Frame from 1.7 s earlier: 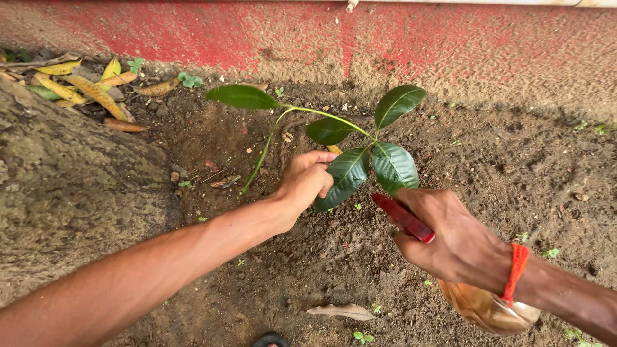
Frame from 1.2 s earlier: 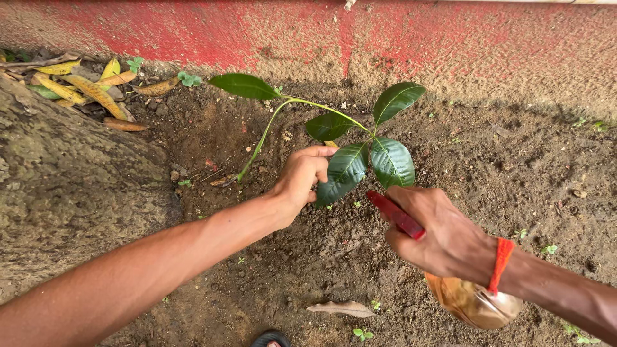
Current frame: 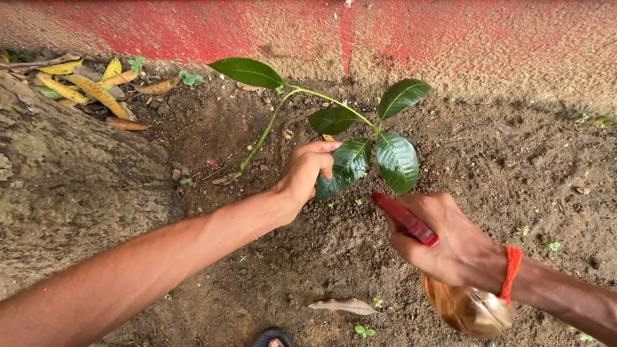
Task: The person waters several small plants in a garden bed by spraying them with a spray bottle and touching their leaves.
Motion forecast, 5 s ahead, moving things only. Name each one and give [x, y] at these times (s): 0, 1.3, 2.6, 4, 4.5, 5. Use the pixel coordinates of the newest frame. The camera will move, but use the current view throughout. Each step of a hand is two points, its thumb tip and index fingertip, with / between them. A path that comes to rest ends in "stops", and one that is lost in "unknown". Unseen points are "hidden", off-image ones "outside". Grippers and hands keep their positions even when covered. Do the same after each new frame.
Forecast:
amber spray bottle with red trigger head: [453, 277] [451, 269] [429, 257] [412, 234] [417, 238] [413, 244]
left hand: [330, 173]/[343, 151] [318, 179]/[330, 156] [233, 140]/[212, 111] [261, 157]/[259, 127] [257, 159]/[254, 129] [255, 145]/[259, 122]
right hand: [397, 238]/[401, 232] [406, 233]/[413, 230] [390, 231]/[387, 223] [363, 198]/[365, 199] [363, 207]/[365, 210] [359, 215]/[357, 214]

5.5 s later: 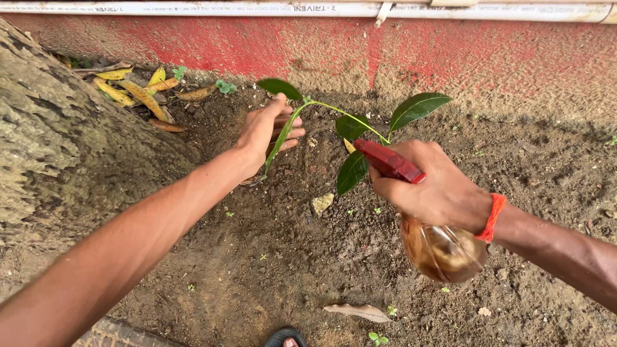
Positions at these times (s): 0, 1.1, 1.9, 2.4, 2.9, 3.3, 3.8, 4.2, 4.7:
amber spray bottle with red trigger head: [430, 224] [425, 176] [420, 183] [444, 208] [491, 268] [485, 282] [484, 288] [470, 291] [469, 291]
left hand: [281, 97]/[292, 108] [324, 64]/[326, 52] [333, 68]/[309, 22] [269, 40]/[304, 57] [239, 105]/[264, 115] [250, 98]/[244, 106] [357, 203]/[354, 171] [375, 218]/[368, 174] [381, 217]/[370, 171]
right hand: [376, 183]/[385, 190] [391, 133]/[400, 136] [381, 141]/[395, 143] [401, 161]/[405, 163] [445, 228]/[447, 224] [446, 243]/[444, 240] [438, 249]/[443, 246] [428, 250]/[434, 250] [441, 250]/[445, 250]

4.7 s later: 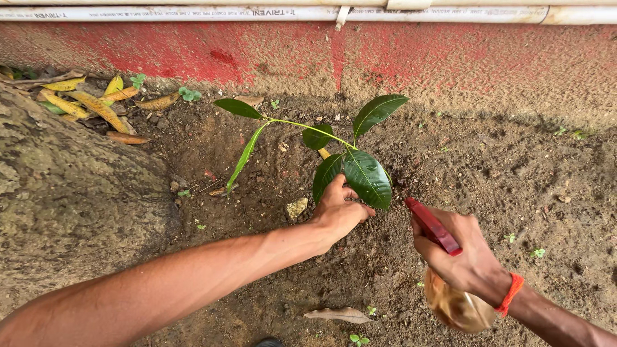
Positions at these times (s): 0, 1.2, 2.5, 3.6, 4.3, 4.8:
amber spray bottle with red trigger head: [452, 279] [456, 245] [511, 244] [494, 261] [494, 263] [483, 257]
left hand: [360, 217]/[343, 173] [343, 198]/[332, 162] [376, 152]/[376, 102] [382, 154]/[393, 113] [386, 156]/[394, 111] [389, 153]/[400, 112]
right hand: [421, 242]/[425, 242] [425, 207]/[429, 209] [461, 183]/[459, 168] [446, 204]/[455, 199] [448, 206]/[451, 207] [441, 194]/[436, 199]

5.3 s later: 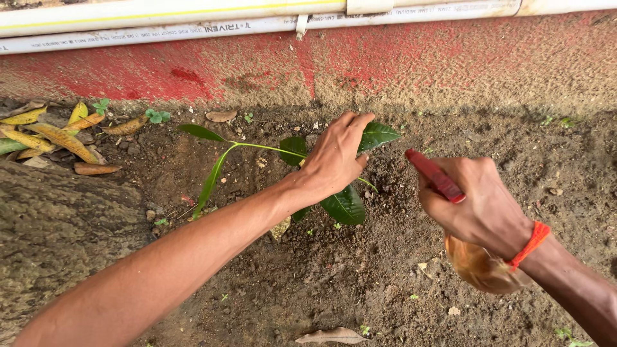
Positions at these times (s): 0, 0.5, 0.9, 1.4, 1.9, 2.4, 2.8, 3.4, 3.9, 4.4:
amber spray bottle with red trigger head: [470, 241] [467, 236] [469, 243] [435, 249] [437, 262] [430, 268] [413, 260] [409, 254] [408, 239] [417, 223]
left hand: [360, 155]/[369, 117] [356, 158]/[375, 130] [350, 157]/[373, 124] [342, 150]/[327, 98] [331, 201]/[313, 172] [344, 224]/[328, 198] [341, 224]/[331, 203] [321, 213]/[313, 191] [307, 191]/[291, 167] [308, 153]/[311, 137]
right hand: [428, 187]/[432, 193] [424, 187]/[425, 190] [427, 194]/[420, 190] [400, 200]/[391, 205] [399, 221]/[388, 219] [386, 233]/[385, 223] [377, 232]/[377, 229] [360, 220]/[365, 217] [361, 206]/[370, 210] [379, 179]/[376, 182]

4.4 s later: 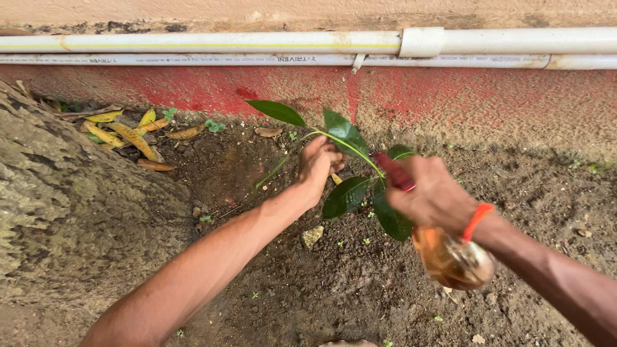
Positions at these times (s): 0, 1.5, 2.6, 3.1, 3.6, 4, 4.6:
amber spray bottle with red trigger head: [440, 236] [428, 203] [467, 179] hidden hidden hidden hidden
left hand: [336, 156]/[341, 140] [337, 128]/[348, 131] [516, 234]/[432, 94] unknown
right hand: [404, 187]/[400, 191] [386, 162]/[389, 166] [443, 149]/[443, 114] unknown

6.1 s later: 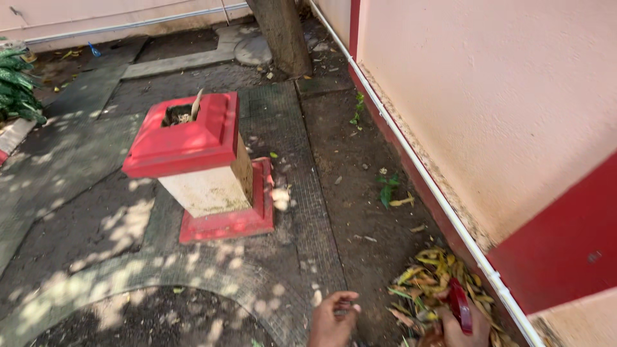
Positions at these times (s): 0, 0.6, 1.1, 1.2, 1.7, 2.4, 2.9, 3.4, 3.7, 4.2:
amber spray bottle with red trigger head: [455, 323] [430, 230] [412, 185] [412, 177] [392, 163] [381, 171] [375, 185] [370, 189] [370, 185] [371, 182]
left hand: [357, 309]/[356, 297] [380, 208]/[380, 209] [368, 163]/[368, 166] [361, 156]/[361, 158] [358, 135]/[359, 138] [367, 181]/[370, 186] [375, 181]/[377, 186] [383, 177]/[382, 185] stops
right hand: [439, 309]/[439, 298] [420, 225]/[422, 219] [408, 174]/[414, 169] [409, 169]/[415, 165] [393, 150]/[397, 158] [388, 165]/[392, 170] [386, 180]/[382, 185] [382, 185]/[380, 188] stops

